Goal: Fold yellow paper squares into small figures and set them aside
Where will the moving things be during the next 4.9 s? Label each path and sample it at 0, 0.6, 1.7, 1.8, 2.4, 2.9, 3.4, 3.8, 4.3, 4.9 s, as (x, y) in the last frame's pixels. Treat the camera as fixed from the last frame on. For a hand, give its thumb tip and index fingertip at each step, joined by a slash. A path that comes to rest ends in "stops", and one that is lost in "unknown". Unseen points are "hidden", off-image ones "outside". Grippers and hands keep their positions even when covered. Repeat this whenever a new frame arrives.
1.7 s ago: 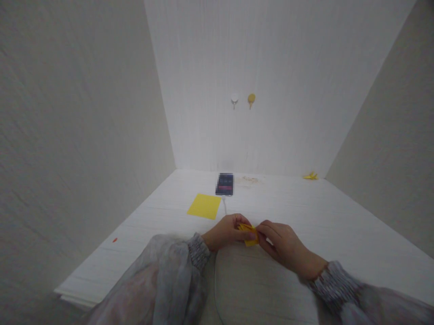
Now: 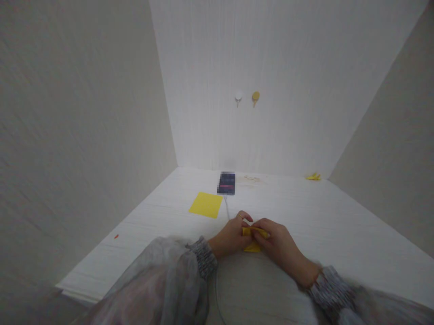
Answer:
left hand: (250, 239)/(252, 224) (257, 232)/(253, 224) (257, 233)/(253, 230) (256, 232)/(252, 230) (255, 233)/(254, 231) (256, 233)/(254, 232) (256, 233)/(253, 232) (254, 233)/(253, 233) (255, 234)/(252, 233) (258, 235)/(255, 235)
right hand: (257, 232)/(251, 231) (259, 231)/(249, 230) (261, 229)/(255, 229) (262, 229)/(255, 229) (266, 225)/(257, 228) (259, 229)/(255, 233) (261, 228)/(255, 234) (266, 224)/(259, 227) (263, 228)/(258, 231) (256, 233)/(255, 236)

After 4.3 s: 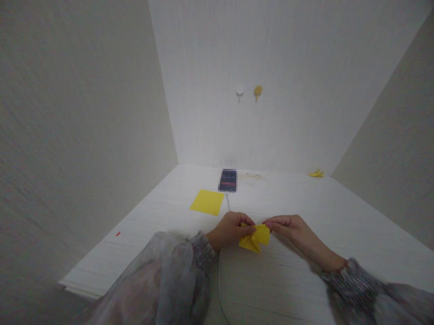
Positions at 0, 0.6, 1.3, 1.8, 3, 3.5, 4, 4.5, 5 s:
partly folded yellow paper: (256, 237) (257, 242) (257, 236) (257, 233) (263, 225) (262, 225) (259, 233) (252, 219) (250, 217)
left hand: (257, 230)/(255, 229) (261, 231)/(258, 231) (257, 227)/(256, 225) (257, 223)/(254, 222) (258, 223)/(253, 214) (257, 222)/(252, 210) (256, 223)/(255, 212) (252, 213)/(248, 207) (249, 212)/(247, 205)
right hand: (267, 224)/(262, 227) (259, 229)/(258, 232) (262, 224)/(260, 230) (263, 223)/(261, 227) (268, 217)/(265, 220) (267, 216)/(264, 220) (261, 221)/(259, 225) (260, 216)/(257, 217) (257, 214)/(258, 218)

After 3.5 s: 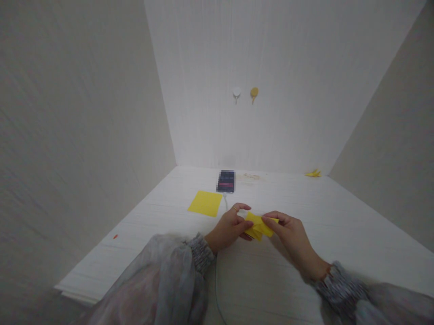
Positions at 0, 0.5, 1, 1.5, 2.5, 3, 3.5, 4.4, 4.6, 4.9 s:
partly folded yellow paper: (259, 226) (256, 234) (250, 220) (248, 218) (243, 217) (242, 216) (251, 228) (255, 238) stops
left hand: (254, 223)/(249, 211) (254, 224)/(252, 213) (249, 214)/(246, 208) (247, 213)/(245, 207) (245, 207)/(242, 208) (247, 207)/(243, 207) (253, 219)/(253, 219) (258, 228)/(253, 231) (258, 229)/(252, 233) (258, 231)/(255, 235)
right hand: (265, 217)/(261, 221) (259, 222)/(257, 226) (258, 217)/(254, 218) (255, 215)/(256, 219) (250, 219)/(246, 212) (249, 221)/(246, 216) (252, 216)/(249, 214) (256, 215)/(256, 217) stops

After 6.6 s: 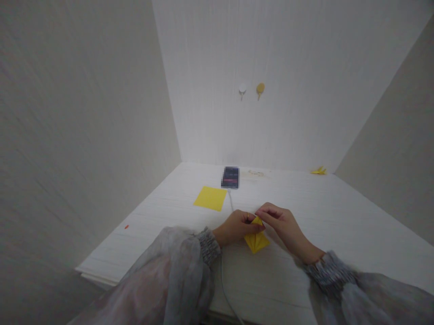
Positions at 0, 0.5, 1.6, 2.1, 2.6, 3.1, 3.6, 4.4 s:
partly folded yellow paper: (256, 237) (257, 234) (251, 219) (251, 217) (251, 217) (251, 214) (251, 215) (250, 222)
left hand: (266, 228)/(256, 233) (265, 232)/(266, 227) (258, 215)/(249, 208) (257, 212)/(248, 206) (255, 210)/(248, 205) (254, 209)/(247, 203) (255, 209)/(247, 204) (256, 214)/(252, 212)
right hand: (258, 213)/(258, 218) (260, 209)/(260, 217) (251, 220)/(251, 217) (250, 225)/(249, 214) (253, 225)/(248, 226) (252, 224)/(251, 226) (250, 233)/(249, 227) (252, 221)/(251, 214)

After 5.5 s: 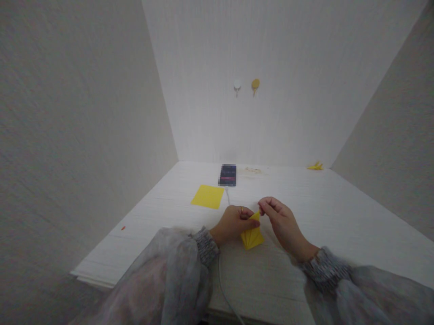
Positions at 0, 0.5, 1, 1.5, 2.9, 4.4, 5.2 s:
partly folded yellow paper: (252, 233) (251, 234) (252, 233) (249, 218) (252, 216) (252, 221) (255, 213)
left hand: (261, 224)/(258, 222) (260, 223)/(259, 222) (260, 222)/(256, 221) (255, 216)/(246, 207) (246, 208)/(248, 208) (253, 210)/(241, 202) (254, 211)/(251, 207)
right hand: (262, 202)/(260, 209) (255, 211)/(257, 216) (252, 211)/(254, 215) (250, 215)/(249, 210) (259, 211)/(256, 211) (256, 210)/(260, 205) (261, 206)/(256, 210)

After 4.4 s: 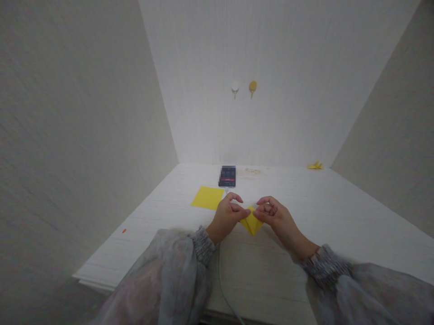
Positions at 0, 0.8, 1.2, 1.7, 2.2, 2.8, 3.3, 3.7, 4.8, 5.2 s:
partly folded yellow paper: (252, 221) (254, 213) (252, 215) (251, 214) (251, 218) (250, 223) (247, 210) (249, 207) (255, 230) (255, 231)
left hand: (252, 211)/(240, 203) (254, 211)/(251, 208) (256, 217)/(246, 202) (253, 209)/(251, 212) (250, 205)/(245, 217) (241, 197)/(246, 208) (231, 191)/(239, 200) (230, 189)/(238, 196) (248, 227)/(251, 226) (248, 233)/(256, 234)
right hand: (255, 210)/(259, 205) (260, 206)/(256, 210) (256, 207)/(259, 205) (251, 213)/(254, 216) (249, 219)/(251, 226) (249, 225)/(252, 230) (254, 215)/(251, 217) (259, 211)/(255, 210) (263, 234)/(258, 237) (265, 236)/(260, 239)

